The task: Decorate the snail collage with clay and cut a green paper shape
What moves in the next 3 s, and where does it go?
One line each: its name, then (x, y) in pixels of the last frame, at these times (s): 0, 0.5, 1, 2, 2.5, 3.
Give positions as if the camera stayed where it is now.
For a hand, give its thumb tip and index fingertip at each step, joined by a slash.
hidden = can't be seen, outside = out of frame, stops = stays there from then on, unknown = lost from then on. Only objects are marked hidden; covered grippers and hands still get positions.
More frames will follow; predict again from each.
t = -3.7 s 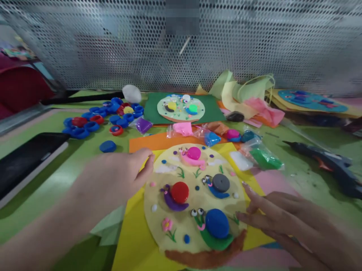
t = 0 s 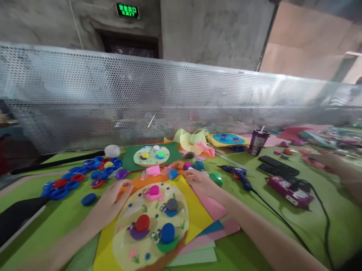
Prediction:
bag of white clay: (191, 171) (193, 172) (188, 172) (195, 177) (193, 180) (197, 173)
left hand: (133, 189)/(132, 186) (136, 194)/(138, 191) (137, 195)/(140, 196) (141, 203)/(145, 199) (141, 205)/(145, 199) (140, 206)/(144, 199)
right hand: (184, 179)/(181, 175) (195, 174)/(195, 167) (192, 184)/(193, 173) (202, 168)/(198, 160) (199, 174)/(197, 174) (202, 165)/(201, 163)

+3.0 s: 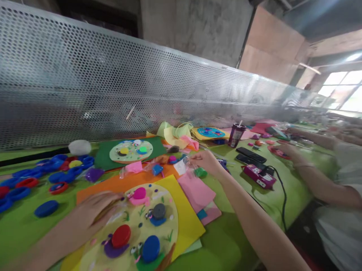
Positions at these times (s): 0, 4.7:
left hand: (117, 208)/(122, 199) (110, 203)/(117, 190)

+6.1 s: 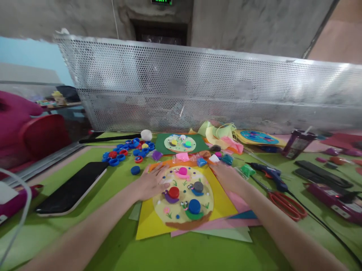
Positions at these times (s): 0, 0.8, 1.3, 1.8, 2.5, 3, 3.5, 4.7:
snail collage on yellow paper: (183, 197) (185, 192) (181, 192) (176, 190) stops
light green paper sheet: hidden hidden hidden hidden hidden hidden (217, 206) (217, 171)
pink paper sheet: (238, 203) (238, 197) (238, 194) (238, 194) (242, 187) (237, 180) (241, 161) (236, 187)
blue paper sheet: (244, 215) (244, 215) (244, 215) (244, 215) (244, 215) (236, 193) (228, 173) hidden
left hand: (170, 182)/(171, 165) (188, 203)/(190, 173) (195, 226)/(202, 194) (190, 220)/(201, 209) (247, 219)/(249, 205) (237, 202)/(250, 195) (229, 169)/(235, 167) (205, 155)/(203, 159)
right hand: (211, 175)/(207, 169) (236, 210)/(219, 173) (240, 208)/(220, 174) unknown

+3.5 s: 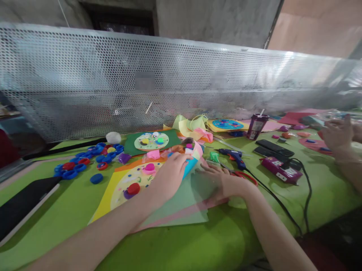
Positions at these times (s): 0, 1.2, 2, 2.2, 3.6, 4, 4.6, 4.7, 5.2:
red-handled scissors: (244, 177) (244, 177) (233, 171) (223, 153) (198, 136) (168, 146) (167, 158) (169, 153) (173, 145)
light green paper sheet: (181, 199) (177, 166) (161, 138) (162, 135) (146, 135) (138, 136) (125, 137) (127, 137) (135, 134)
pink paper sheet: (195, 152) (192, 178) stops
blue paper sheet: (190, 166) hidden (203, 203) stops
left hand: (186, 162)/(193, 159) (158, 153)/(159, 157) (137, 134)/(139, 138) (136, 133)/(138, 135) (118, 150)/(118, 148) unknown
right hand: (210, 202)/(197, 175) (226, 147)/(228, 135) (231, 170)/(233, 172) (218, 152)/(219, 155) (188, 136)/(194, 137) (166, 150)/(173, 151) (168, 158)/(167, 162) (169, 157)/(166, 160) (177, 145)/(173, 151)

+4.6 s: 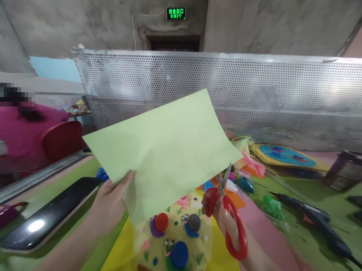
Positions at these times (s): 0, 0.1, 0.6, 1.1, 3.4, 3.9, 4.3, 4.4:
red-handled scissors: (223, 205) (232, 201) (245, 194) (251, 188) (255, 189) (258, 189) (264, 188) (263, 188)
light green paper sheet: (165, 151) (167, 152) (175, 149) (184, 156) (172, 159) stops
left hand: (136, 173)/(130, 174) (136, 175)/(132, 175) (144, 184)/(140, 181) (153, 187)/(152, 179) (144, 187)/(141, 182) unknown
right hand: (219, 199)/(211, 199) (224, 201)/(213, 197) (240, 186)/(226, 190) (241, 183)/(232, 197) (242, 175)/(243, 189) (243, 175)/(245, 190) (248, 174)/(247, 190) (248, 176)/(250, 192)

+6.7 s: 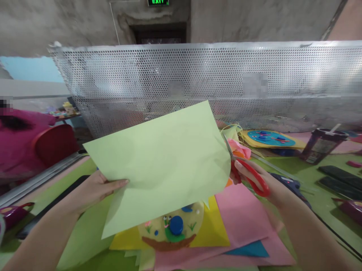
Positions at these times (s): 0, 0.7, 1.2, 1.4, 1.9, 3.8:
light green paper sheet: (164, 166) (164, 166) (165, 170) (167, 173) (167, 175) hidden
right hand: (233, 162)/(236, 176) (234, 161)/(238, 176) (233, 162)/(237, 178) (232, 162)/(236, 176) (229, 161)/(237, 175) (228, 174)/(238, 184)

